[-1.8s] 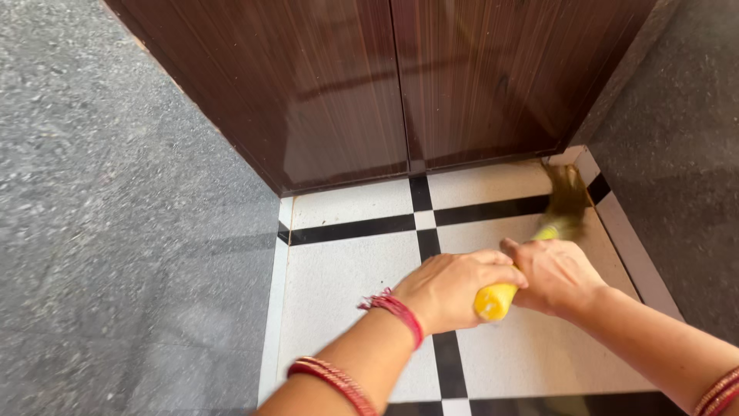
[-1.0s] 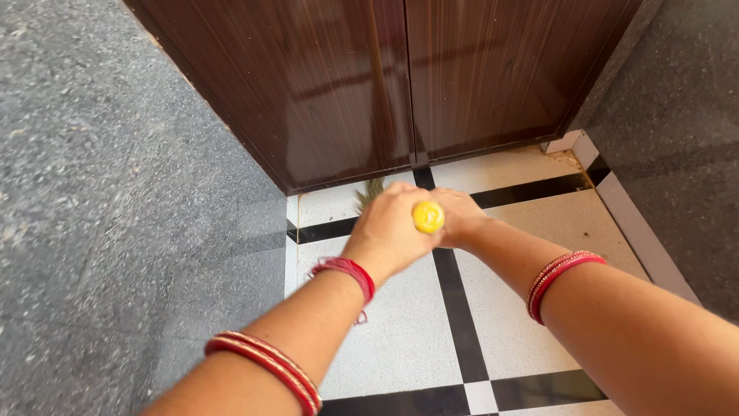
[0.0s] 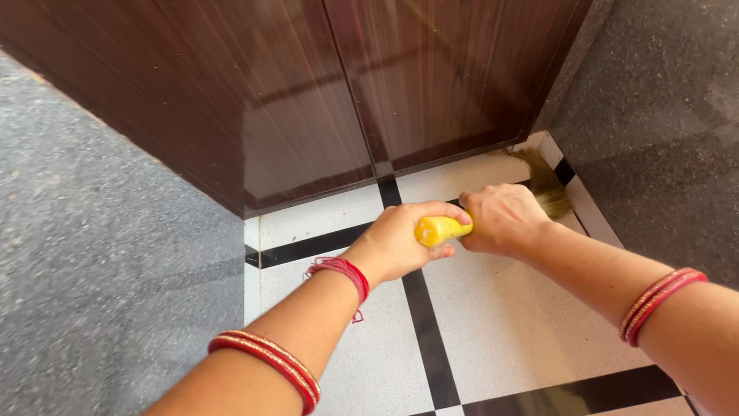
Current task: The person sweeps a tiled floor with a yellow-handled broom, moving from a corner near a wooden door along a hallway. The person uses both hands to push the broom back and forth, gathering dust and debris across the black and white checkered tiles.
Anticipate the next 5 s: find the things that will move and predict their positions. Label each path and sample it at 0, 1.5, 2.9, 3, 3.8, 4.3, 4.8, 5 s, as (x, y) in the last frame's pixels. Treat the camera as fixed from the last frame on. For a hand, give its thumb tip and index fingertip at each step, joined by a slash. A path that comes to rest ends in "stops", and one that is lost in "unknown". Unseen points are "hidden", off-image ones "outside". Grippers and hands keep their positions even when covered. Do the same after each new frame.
yellow-handled grass broom: (514, 210) (428, 118) (497, 150) (478, 124) (505, 136) (528, 173) (526, 121) (495, 71)
left hand: (452, 256)/(464, 224) (370, 125)/(368, 68) (397, 99)/(406, 66) (361, 64)/(365, 30) (508, 138)/(513, 123) (510, 144)/(518, 130) (456, 29)/(466, 4) (443, 16)/outside
right hand: (472, 236)/(477, 220) (383, 118)/(396, 88) (458, 143)/(464, 111) (438, 113)/(441, 87) (493, 164)/(513, 125) (509, 183)/(537, 154) (497, 111)/(513, 83) (478, 79)/(491, 64)

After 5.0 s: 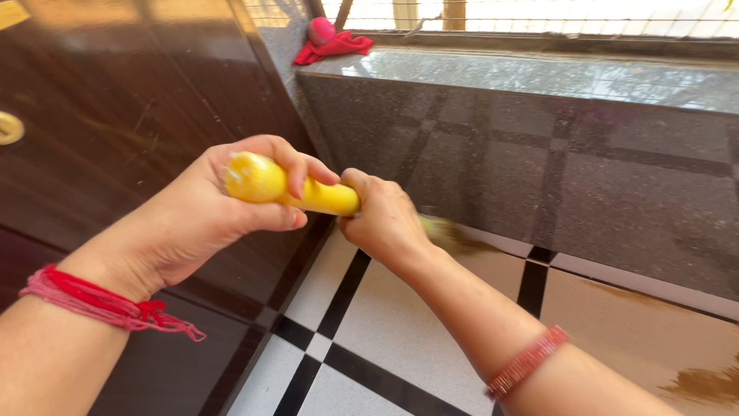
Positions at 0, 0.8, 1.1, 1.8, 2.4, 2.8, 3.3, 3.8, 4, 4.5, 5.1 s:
yellow-handled grass broom: (369, 210) (465, 270) (530, 286) (371, 219) (527, 260) (697, 216) (620, 180) (711, 286) outside outside (695, 352)
left hand: (295, 219)/(294, 195) (417, 275)/(410, 258) (425, 280)/(414, 261) (406, 254)/(399, 229) (534, 274)/(536, 248) (720, 141)/(710, 114) (692, 184)/(668, 152) (729, 259)/(697, 233) outside/(719, 224) outside outside
right hand: (348, 216)/(347, 197) (427, 279)/(415, 267) (456, 286)/(451, 279) (357, 252)/(352, 228) (505, 267)/(507, 261) (621, 197)/(619, 190) (576, 198)/(563, 173) (666, 270)/(640, 243) (702, 269)/(682, 249) outside/(720, 170) (650, 330)/(632, 299)

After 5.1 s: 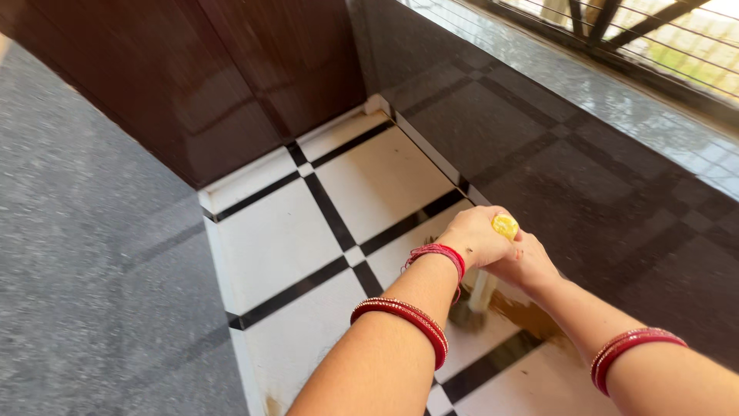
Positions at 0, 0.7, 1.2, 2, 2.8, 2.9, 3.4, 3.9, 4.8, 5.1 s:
yellow-handled grass broom: (485, 272) (536, 281) (448, 142) (496, 265) (425, 204) (432, 221) (450, 232) (472, 224) (513, 277) (561, 346)
left hand: (517, 253)/(514, 236) (559, 194)/(557, 181) (520, 52)/(511, 38) (468, 184)/(474, 175) (425, 209)/(428, 196) (432, 237)/(444, 220) (430, 239)/(459, 235) (440, 217)/(484, 213) (539, 282)/(565, 270) (565, 315)/(592, 302)
right hand: (479, 260)/(486, 239) (518, 236)/(526, 224) (445, 112)/(449, 94) (463, 222)/(479, 211) (412, 219)/(415, 203) (427, 241)/(432, 228) (442, 244)/(455, 248) (471, 239)/(487, 240) (499, 271)/(505, 241) (539, 312)/(537, 295)

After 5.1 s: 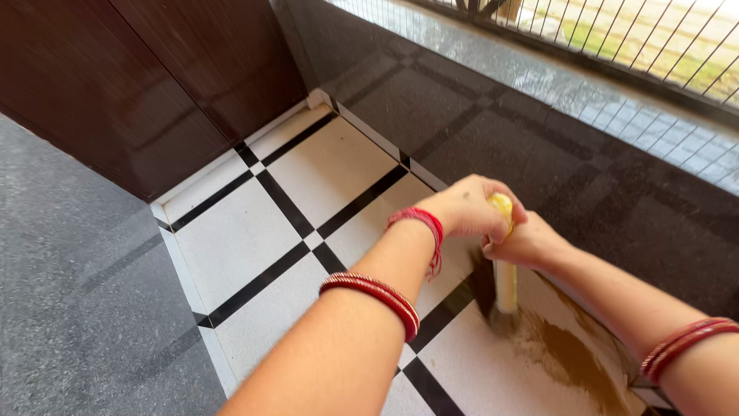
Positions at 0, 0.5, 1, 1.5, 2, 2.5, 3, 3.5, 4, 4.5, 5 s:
yellow-handled grass broom: (505, 272) (495, 140) (421, 220) (384, 293) (329, 164) (320, 230) (245, 269) (207, 301) (220, 351) (218, 371) (186, 224)
left hand: (496, 237)/(519, 222) (516, 70)/(546, 31) (458, 222)/(444, 196) (425, 192)/(405, 187) (364, 107)/(353, 82) (321, 247)/(318, 225) (225, 294)/(204, 290) (223, 311)/(211, 299) (230, 313)/(217, 311) (200, 256)/(194, 265) (166, 90)/(180, 111)
right hand: (486, 250)/(484, 236) (476, 127)/(475, 113) (414, 230)/(416, 203) (392, 256)/(368, 246) (335, 155)/(322, 121) (312, 250)/(311, 244) (216, 305)/(221, 288) (226, 320)/(227, 307) (220, 330)/(224, 336) (178, 317)/(186, 324) (140, 163)/(161, 176)

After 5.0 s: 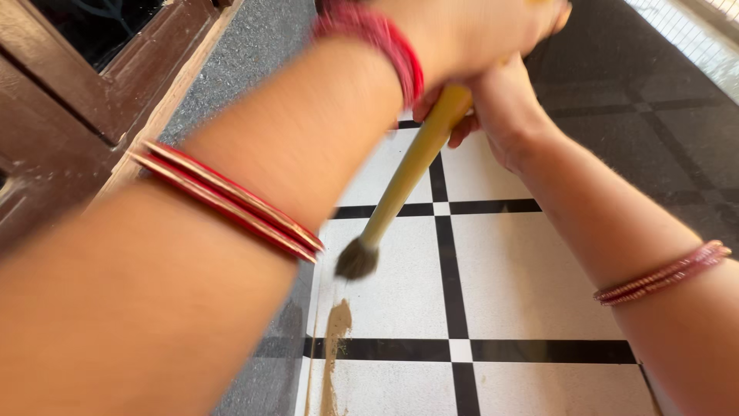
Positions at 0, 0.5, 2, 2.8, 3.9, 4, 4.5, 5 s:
yellow-handled grass broom: (421, 150) (412, 230) (353, 148) (327, 277) (336, 220) (352, 199) (460, 188) (443, 278)
left hand: (544, 11)/(512, 40) (451, 239)/(432, 220) unknown
right hand: (437, 69)/(430, 91) (413, 243)/(417, 236) (333, 98)/(335, 85) (327, 284)/(334, 274) (354, 120)/(328, 118) (378, 83)/(350, 78) (430, 198)/(439, 190) (419, 289)/(424, 284)

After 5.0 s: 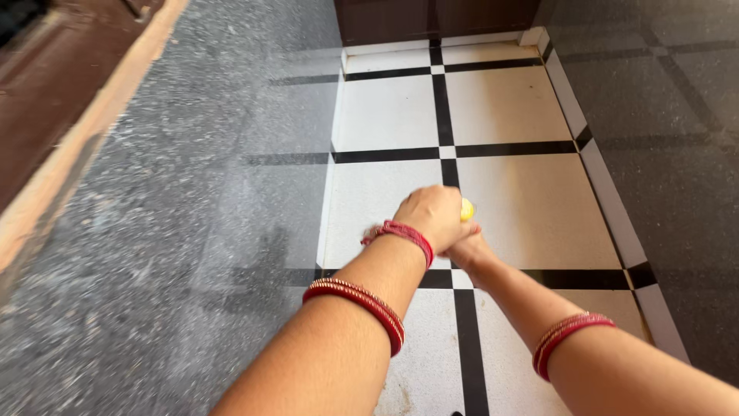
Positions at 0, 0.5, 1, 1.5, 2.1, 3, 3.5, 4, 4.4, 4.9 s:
yellow-handled grass broom: (450, 222) (376, 319) (423, 119) (382, 211) (374, 182) (434, 316) (411, 361) (416, 197) (400, 292) (399, 314)
left hand: (478, 229)/(453, 217) (451, 221)/(411, 228) (541, 7)/(495, 4) (414, 219)/(393, 204) (469, 39)/(430, 5) (490, 279)/(459, 264) (484, 271)/(454, 267) (498, 104)/(462, 65) (445, 290)/(428, 261) (494, 192)/(456, 187)
right hand: (426, 235)/(432, 233) (389, 238)/(381, 251) (437, 35)/(429, 50) (367, 214)/(369, 208) (398, 20)/(375, 66) (442, 266)/(440, 273) (427, 258)/(417, 273) (447, 87)/(415, 116) (403, 264)/(395, 253) (439, 186)/(413, 229)

